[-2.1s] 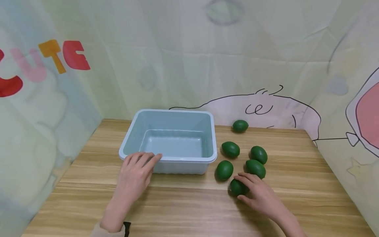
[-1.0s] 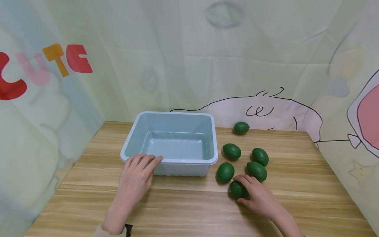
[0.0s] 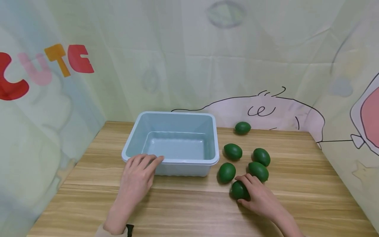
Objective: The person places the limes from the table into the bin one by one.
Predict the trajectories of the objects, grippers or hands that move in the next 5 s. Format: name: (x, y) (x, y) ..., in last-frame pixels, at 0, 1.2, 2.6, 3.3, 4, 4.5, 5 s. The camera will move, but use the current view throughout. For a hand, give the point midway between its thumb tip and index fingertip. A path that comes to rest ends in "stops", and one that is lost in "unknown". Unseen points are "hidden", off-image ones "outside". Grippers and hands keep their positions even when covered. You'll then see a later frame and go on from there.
green lime: (241, 190) (242, 191) (240, 187) (240, 184) (238, 177) (232, 172) (229, 163)
right hand: (228, 188) (230, 189) (227, 187) (226, 183) (224, 178) (220, 172) (215, 163)

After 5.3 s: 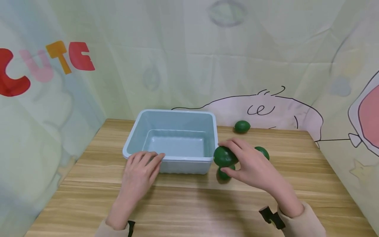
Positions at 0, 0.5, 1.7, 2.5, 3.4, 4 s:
green lime: (226, 157) (221, 152) (208, 135) (198, 130) (191, 129) (189, 128)
right hand: (212, 157) (209, 152) (196, 136) (187, 130) (180, 129) (179, 129)

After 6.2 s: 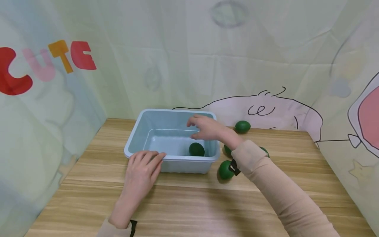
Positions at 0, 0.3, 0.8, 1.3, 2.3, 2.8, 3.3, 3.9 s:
right hand: (183, 132) (184, 131) (187, 129) (189, 130) (191, 136) (192, 139) (193, 143) (197, 146)

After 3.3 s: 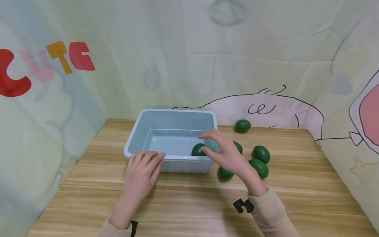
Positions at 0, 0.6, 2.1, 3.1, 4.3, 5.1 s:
right hand: (192, 143) (197, 145) (206, 154) (213, 158) (220, 160) (216, 165)

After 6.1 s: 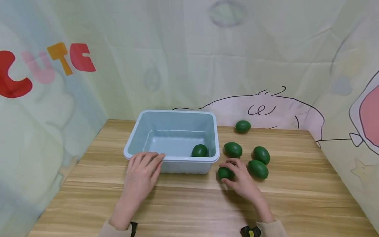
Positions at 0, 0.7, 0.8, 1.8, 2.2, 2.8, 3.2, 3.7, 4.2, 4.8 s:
green lime: (227, 174) (227, 177) (226, 177) (228, 176) (228, 175) (228, 174) (230, 172) (231, 170) (232, 167) (232, 164)
right hand: (213, 172) (213, 174) (213, 174) (214, 172) (215, 172) (215, 171) (216, 169) (217, 167) (218, 165) (217, 163)

